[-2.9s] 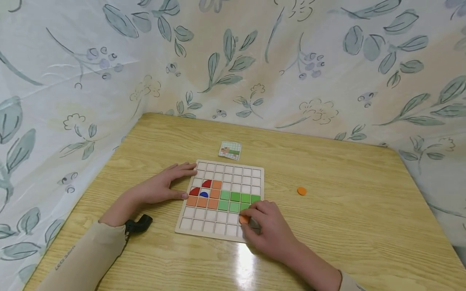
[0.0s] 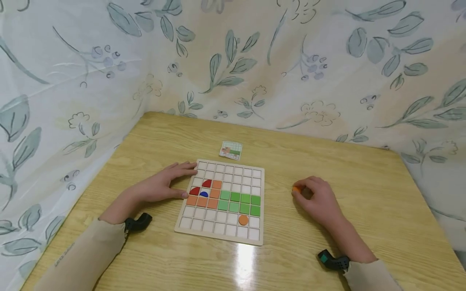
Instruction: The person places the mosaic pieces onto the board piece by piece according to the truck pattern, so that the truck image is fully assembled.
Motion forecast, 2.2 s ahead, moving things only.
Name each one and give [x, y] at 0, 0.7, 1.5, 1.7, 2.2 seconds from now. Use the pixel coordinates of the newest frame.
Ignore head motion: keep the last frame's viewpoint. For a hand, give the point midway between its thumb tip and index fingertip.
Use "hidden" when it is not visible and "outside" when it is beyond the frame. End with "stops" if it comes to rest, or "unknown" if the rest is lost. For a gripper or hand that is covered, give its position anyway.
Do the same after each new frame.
orange round mosaic piece: [296, 190] [249, 188] [204, 211] stops
right hand: [296, 190] [247, 189] [202, 212] stops

